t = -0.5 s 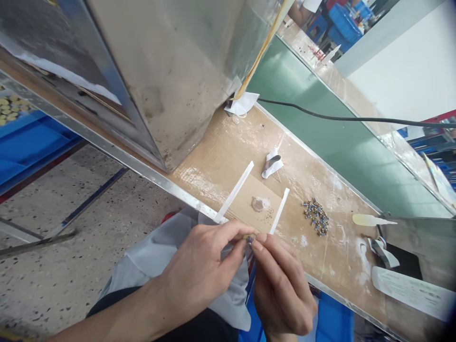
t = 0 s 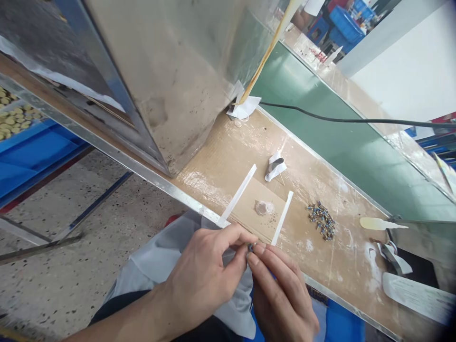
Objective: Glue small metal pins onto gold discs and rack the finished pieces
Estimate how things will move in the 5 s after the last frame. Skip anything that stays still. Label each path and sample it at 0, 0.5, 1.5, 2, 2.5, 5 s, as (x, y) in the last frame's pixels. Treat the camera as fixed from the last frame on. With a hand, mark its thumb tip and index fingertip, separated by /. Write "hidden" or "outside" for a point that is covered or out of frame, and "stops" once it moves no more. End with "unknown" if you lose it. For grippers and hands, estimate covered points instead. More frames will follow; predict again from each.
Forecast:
gold disc: (250, 245) (254, 247) (292, 276) hidden hidden hidden
small metal pin: (251, 249) (255, 259) (291, 291) hidden hidden hidden
left hand: (245, 246)/(260, 248) (249, 247)/(257, 253) (290, 281)/(285, 287) (290, 303)/(277, 292) (283, 297)/(273, 288) unknown
right hand: (253, 264)/(248, 261) (262, 251)/(258, 248) (291, 291)/(300, 288) (300, 291)/(297, 294) (291, 284)/(291, 285) unknown

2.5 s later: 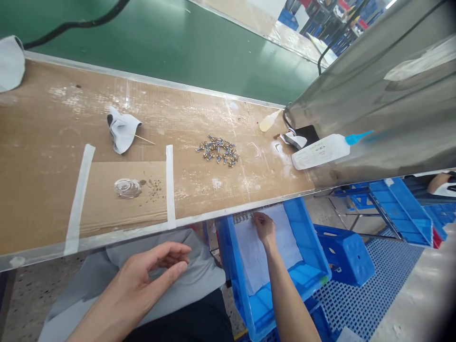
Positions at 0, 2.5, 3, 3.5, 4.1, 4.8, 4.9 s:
gold disc: hidden hidden hidden outside outside (24, 258) (28, 256)
small metal pin: hidden hidden hidden (177, 187) (131, 192) (95, 199) (95, 199)

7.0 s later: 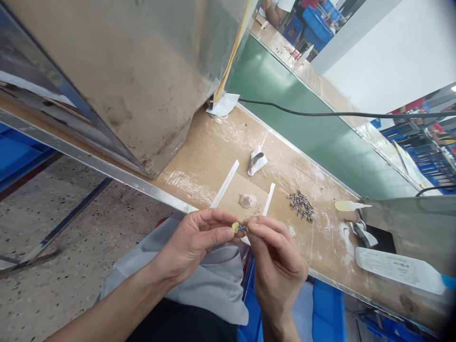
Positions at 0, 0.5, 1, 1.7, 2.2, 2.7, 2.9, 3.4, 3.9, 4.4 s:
gold disc: (235, 227) (236, 228) (238, 228) (240, 231) (249, 238) (275, 254) (289, 271) hidden hidden hidden
small metal pin: (242, 228) (241, 229) (241, 231) (241, 236) (251, 249) (274, 265) (287, 281) hidden hidden hidden
left hand: (240, 230)/(238, 220) (241, 232)/(239, 222) (244, 233)/(243, 223) (245, 233)/(238, 219) (247, 242)/(248, 227) (272, 258)/(263, 237) (287, 273)/(273, 254) (288, 290)/(277, 277) (280, 282)/(270, 273) (278, 280)/(269, 272)
right hand: (251, 232)/(248, 229) (251, 233)/(247, 231) (249, 241)/(246, 236) (241, 251)/(239, 247) (257, 244)/(256, 241) (285, 268)/(285, 264) (298, 288)/(294, 283) (296, 275)/(292, 276) (284, 270)/(283, 271) (288, 269)/(285, 271)

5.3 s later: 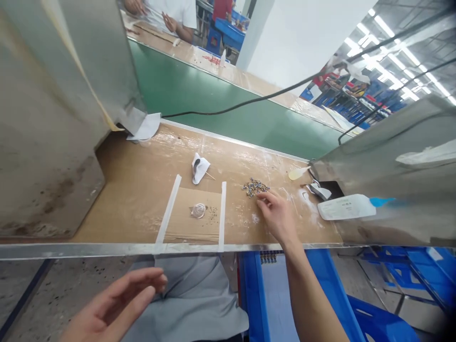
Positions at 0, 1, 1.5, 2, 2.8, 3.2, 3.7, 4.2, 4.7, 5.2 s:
gold disc: hidden hidden hidden (150, 263) (163, 237) (163, 238) (164, 237) (164, 238) (164, 238) (172, 246)
small metal pin: hidden hidden (251, 215) (236, 215) (204, 214) (197, 212) (196, 211) (199, 212) (201, 209) (182, 244)

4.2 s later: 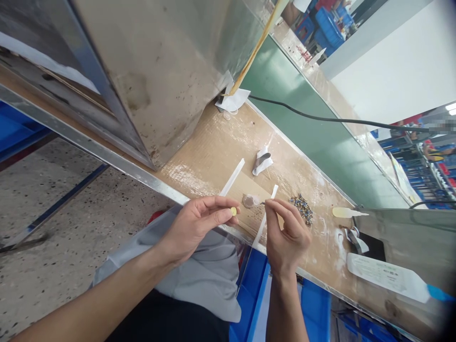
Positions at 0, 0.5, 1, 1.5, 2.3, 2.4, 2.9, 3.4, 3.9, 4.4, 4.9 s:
gold disc: (233, 211) (233, 211) (245, 224) (250, 227) (252, 229) (251, 229) (250, 232) (248, 232) (252, 238) hidden hidden
small metal pin: (262, 202) (265, 201) (256, 227) (256, 229) (255, 231) (255, 232) (251, 237) (248, 243) (252, 249) hidden hidden
left hand: (237, 210)/(240, 206) (237, 210)/(239, 203) (248, 225)/(247, 217) (253, 229)/(251, 222) (258, 235)/(256, 224) (259, 236)/(253, 225) (253, 236)/(252, 222) (248, 235)/(248, 216) (243, 239)/(239, 218) (286, 264)/(265, 239) (275, 279)/(260, 258)
right hand: (271, 206)/(266, 204) (274, 203)/(268, 201) (264, 231)/(263, 232) (263, 233)/(262, 234) (263, 241)/(261, 240) (261, 244)/(260, 242) (252, 253)/(253, 250) (265, 245)/(267, 238) (266, 242)/(265, 242) (299, 281)/(300, 279) (293, 280)/(289, 280)

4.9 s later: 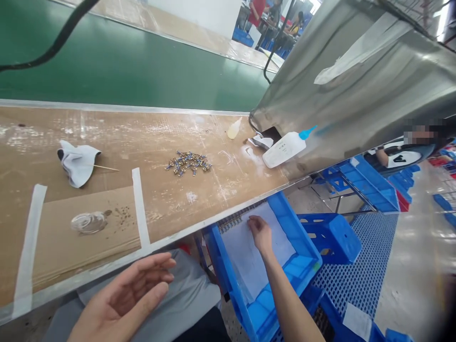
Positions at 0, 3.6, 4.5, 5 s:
small metal pin: hidden (101, 225) (47, 242) (61, 237)
right hand: (248, 217)/(249, 218) (110, 226)/(105, 224) (62, 235)/(46, 240) (74, 229)/(63, 234)

